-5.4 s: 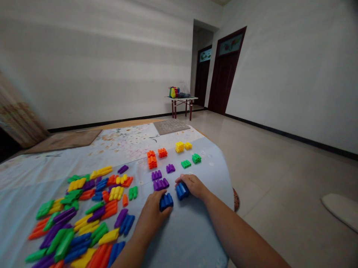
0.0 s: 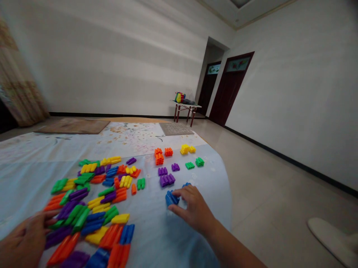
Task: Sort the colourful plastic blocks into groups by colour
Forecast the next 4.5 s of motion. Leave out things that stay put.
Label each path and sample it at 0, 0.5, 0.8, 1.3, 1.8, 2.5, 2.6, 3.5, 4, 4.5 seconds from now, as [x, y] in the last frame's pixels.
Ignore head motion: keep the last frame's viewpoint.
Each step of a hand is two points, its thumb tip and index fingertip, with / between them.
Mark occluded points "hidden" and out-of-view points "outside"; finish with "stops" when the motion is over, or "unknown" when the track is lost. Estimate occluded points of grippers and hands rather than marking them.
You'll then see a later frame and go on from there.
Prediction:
blue two-prong block: [172, 198] [177, 217] stops
blue two-prong block: [127, 234] [127, 234] [127, 234] [127, 234] [136, 239] [189, 210] [188, 211] [186, 213] stops
orange two-prong block: [119, 256] [119, 256] [119, 256] [119, 256] [119, 256] [119, 256] [119, 256] [119, 256] [123, 256] [132, 257]
right hand: [170, 210]/[171, 197] [176, 230]/[180, 217] [182, 225]/[182, 217] [140, 240]/[129, 237] [131, 255]/[132, 236] [187, 216]/[189, 207] [187, 216]/[188, 207] [159, 229]/[156, 221] outside/[119, 250] outside/[121, 251]

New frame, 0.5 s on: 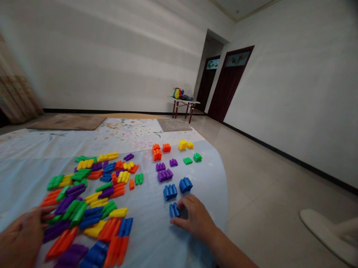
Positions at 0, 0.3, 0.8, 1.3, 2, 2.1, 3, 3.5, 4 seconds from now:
blue two-prong block: [125, 227] [125, 227] [125, 227] [134, 232] [186, 204] [186, 204] [183, 206] stops
orange two-prong block: [116, 251] [116, 251] [116, 251] [116, 251] [116, 251] [116, 251] [116, 251] [122, 248] [130, 249]
right hand: [174, 222]/[178, 210] [180, 218]/[179, 210] [138, 232]/[127, 230] [130, 246]/[130, 229] [185, 209]/[186, 201] [184, 209]/[186, 201] [157, 222]/[154, 215] [120, 260]/[117, 242] outside/[119, 243]

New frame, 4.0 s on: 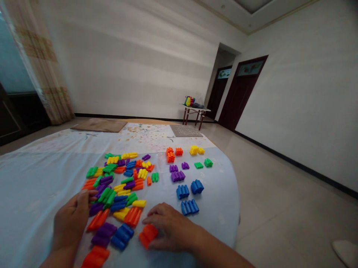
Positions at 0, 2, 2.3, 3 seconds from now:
orange two-prong block: [148, 235] [164, 148] stops
right hand: [147, 254]/[141, 226] [164, 144]/[164, 142] [146, 157]/[145, 154] [141, 178]/[137, 171]

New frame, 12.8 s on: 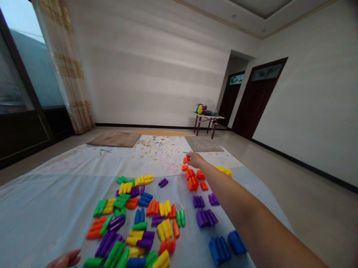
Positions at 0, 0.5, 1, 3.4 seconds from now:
right hand: [187, 163]/[186, 158] [183, 163]/[184, 161] [171, 205]/[165, 197] unknown

